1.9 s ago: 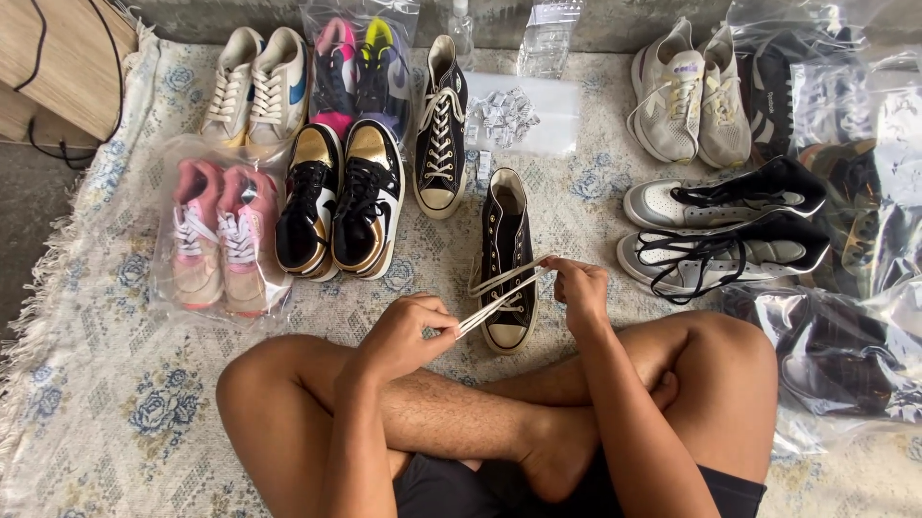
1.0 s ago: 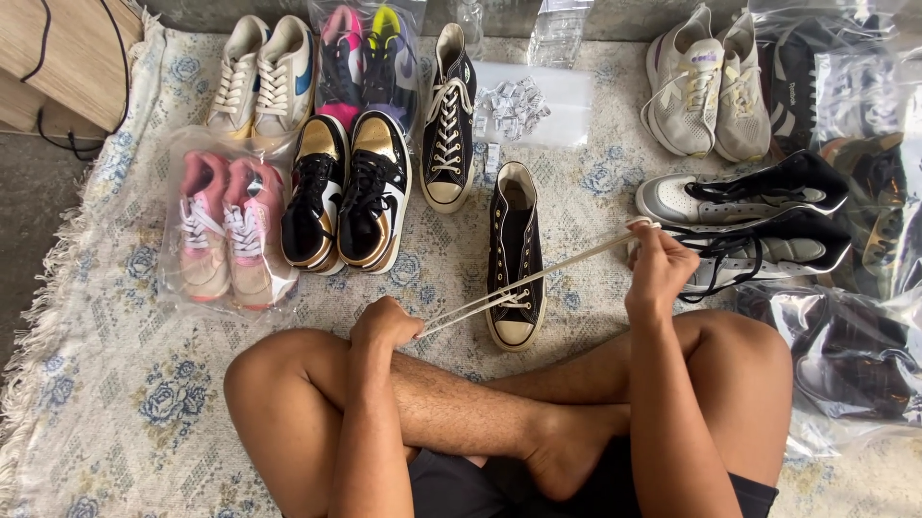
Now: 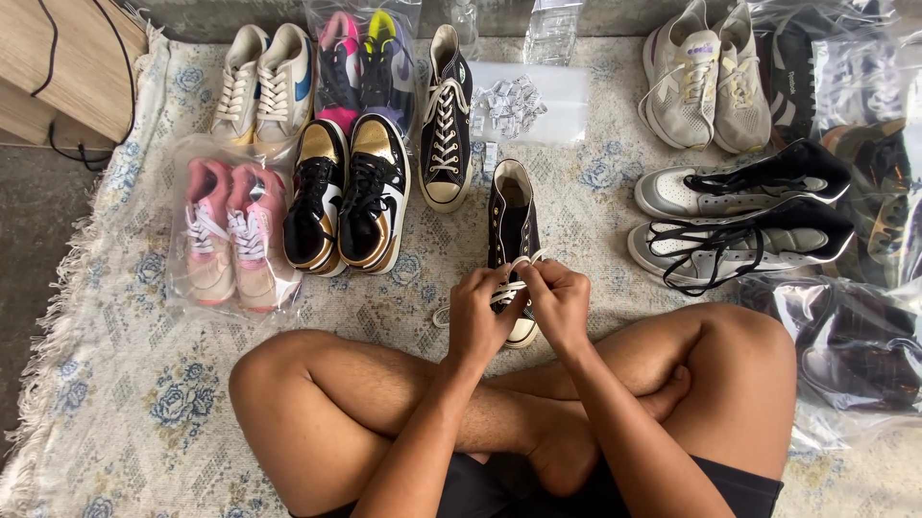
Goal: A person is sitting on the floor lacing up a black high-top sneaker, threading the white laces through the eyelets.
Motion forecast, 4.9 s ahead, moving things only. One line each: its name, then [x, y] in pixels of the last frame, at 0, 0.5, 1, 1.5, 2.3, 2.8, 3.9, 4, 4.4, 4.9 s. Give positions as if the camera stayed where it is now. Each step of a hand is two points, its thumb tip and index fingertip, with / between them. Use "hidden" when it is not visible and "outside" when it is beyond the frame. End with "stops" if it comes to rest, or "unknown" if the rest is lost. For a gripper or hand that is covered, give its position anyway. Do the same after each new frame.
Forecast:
white shoelace: [511, 285] [521, 280] [520, 285] [531, 280] [536, 295] [537, 295] [506, 315] [503, 320] [494, 314] [464, 289]
left hand: [527, 294]/[512, 271] [523, 294]/[527, 300] [512, 286]/[525, 292] [529, 294]/[538, 310] [541, 312]/[545, 328] [539, 313]/[543, 329] [505, 281]/[510, 275] [496, 283]/[502, 278] [484, 274]/[491, 284] [434, 257]/[441, 264]
right hand: [521, 264]/[521, 296] [531, 262]/[546, 294] [521, 263]/[530, 286] [540, 255]/[536, 268] [554, 247]/[542, 256] [558, 244]/[547, 251] [499, 286]/[511, 319] [493, 292]/[509, 323] [485, 294]/[474, 293] [481, 292]/[475, 314]

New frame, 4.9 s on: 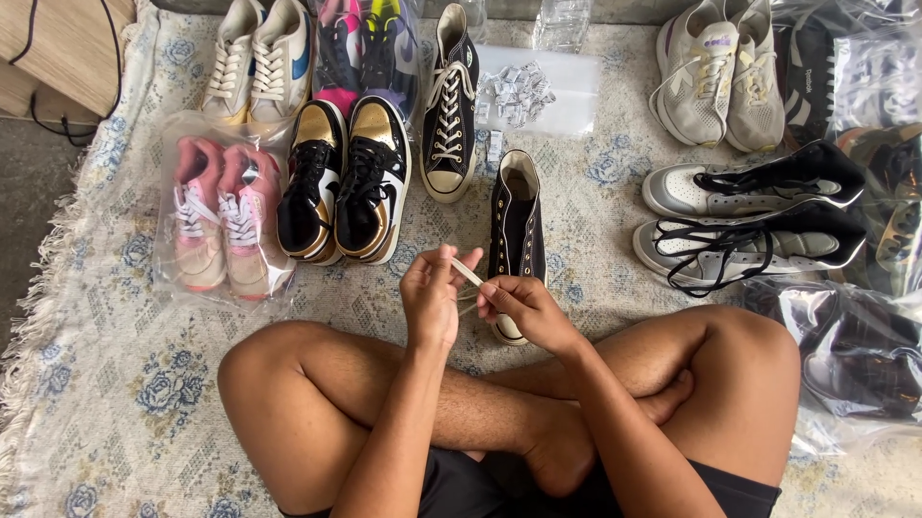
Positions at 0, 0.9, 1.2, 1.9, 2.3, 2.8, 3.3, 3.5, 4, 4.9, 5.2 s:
white shoelace: [471, 282] [500, 283] [519, 305] [512, 304] [472, 268] [500, 292] [505, 326] [474, 282] [483, 303] [489, 261] [499, 281]
left hand: [441, 247]/[448, 255] [419, 262]/[426, 264] [506, 371]/[510, 370] [510, 318]/[519, 318] [471, 256]/[473, 241] [519, 292]/[521, 284] [514, 343]/[521, 337] [482, 274]/[486, 267] [489, 304]/[494, 301] [483, 260]/[488, 247] [491, 285]/[498, 283]
right hand: [489, 285]/[483, 309] [555, 268]/[554, 296] [568, 254]/[562, 277] [537, 286]/[533, 308] [506, 294]/[500, 315] [522, 277]/[518, 299] [517, 307]/[520, 328] [507, 284]/[512, 309] [501, 285]/[508, 307] [508, 270]/[507, 286] [518, 269]/[513, 289]

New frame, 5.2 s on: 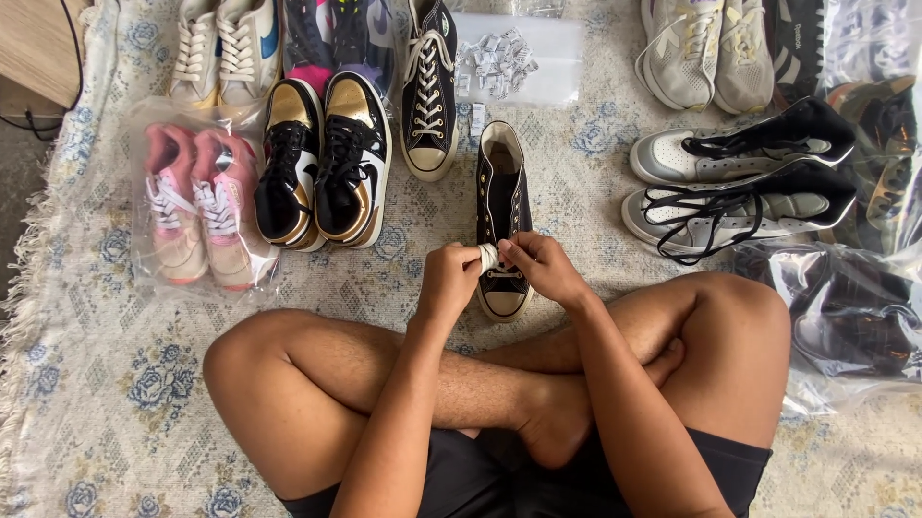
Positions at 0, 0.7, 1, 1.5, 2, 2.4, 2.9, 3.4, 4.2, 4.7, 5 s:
white shoelace: [488, 258] [480, 252] [481, 247] [494, 250] [492, 251] [485, 236] [445, 229] [467, 239] [527, 250] [541, 235] [547, 254]
left hand: [480, 262]/[488, 260] [481, 242]/[489, 239] [479, 238]/[487, 243] [488, 257]/[487, 246] [483, 259]/[482, 247] [487, 240]/[487, 227] [443, 229]/[447, 213] [464, 244]/[469, 249] [438, 259]/[442, 259] [462, 244]/[454, 253] [544, 285]/[538, 227]
right hand: [507, 245]/[503, 266] [505, 249]/[499, 254] [500, 260]/[500, 258] [520, 244]/[522, 251] [520, 242]/[524, 250] [506, 241]/[513, 246] [499, 240]/[504, 249] [505, 235]/[500, 245] [629, 192]/[626, 247] [633, 204]/[647, 248] [602, 219]/[599, 260]

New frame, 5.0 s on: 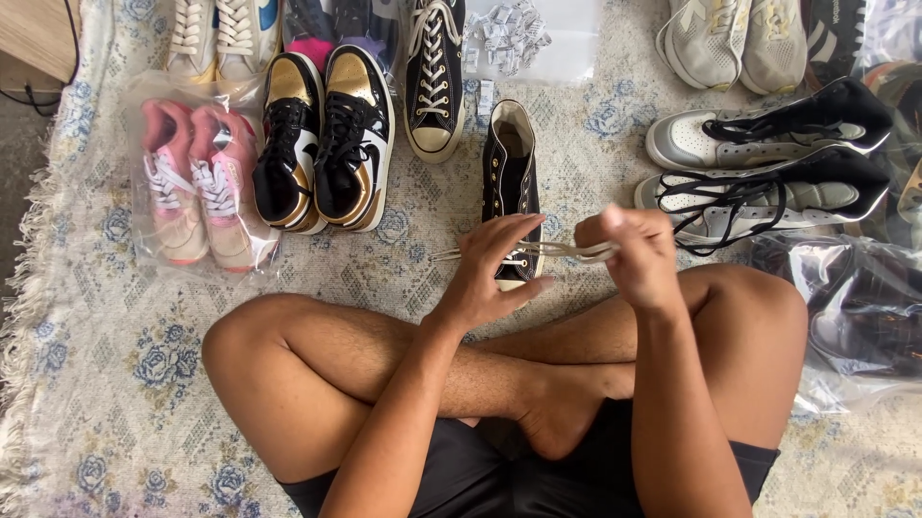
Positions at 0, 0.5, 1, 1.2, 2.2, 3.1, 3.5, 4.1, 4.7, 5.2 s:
white shoelace: [552, 249] [513, 260] [488, 240] [465, 250] [491, 204] [568, 216] [588, 215] [595, 201] [579, 208] [608, 237]
left hand: [548, 280]/[543, 219] [522, 284]/[517, 291] [385, 208]/[404, 222] [367, 209]/[388, 223] [355, 223]/[387, 203] [440, 217]/[447, 191] [499, 241]/[463, 187] [515, 266]/[519, 234] [513, 255]/[520, 236] [516, 258]/[516, 250]
right hand: [612, 212]/[607, 256] [531, 231]/[545, 270] [553, 236]/[551, 266] [519, 274]/[526, 273] [565, 217]/[563, 215] [733, 196]/[720, 232] [769, 187]/[737, 175] [642, 193]/[732, 126] [586, 211]/[667, 139] [634, 185]/[755, 143]

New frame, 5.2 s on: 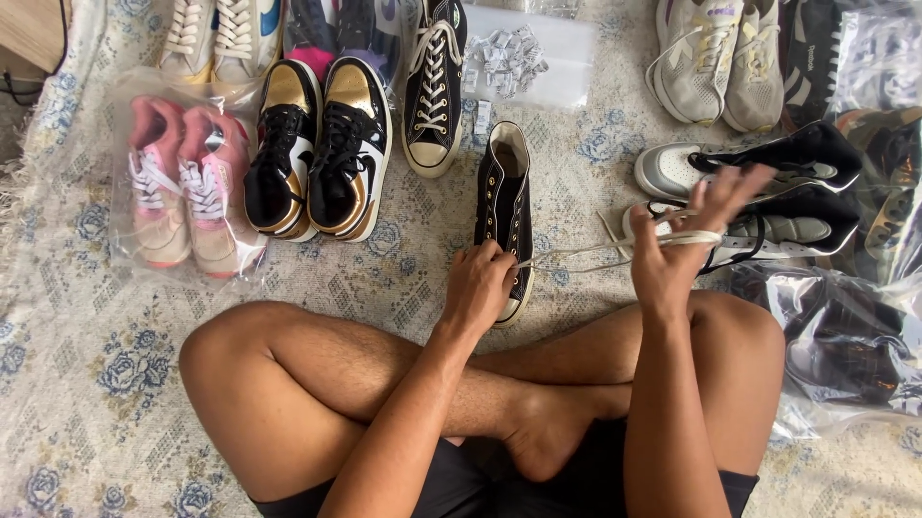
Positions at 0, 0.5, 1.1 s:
white shoelace: [605, 252] [554, 230] [557, 236]
left hand: [512, 269]/[512, 261] [509, 254]/[506, 256] [505, 247]/[500, 241]
right hand: [635, 203]/[748, 170] [564, 257]/[574, 236] [516, 284]/[509, 269]

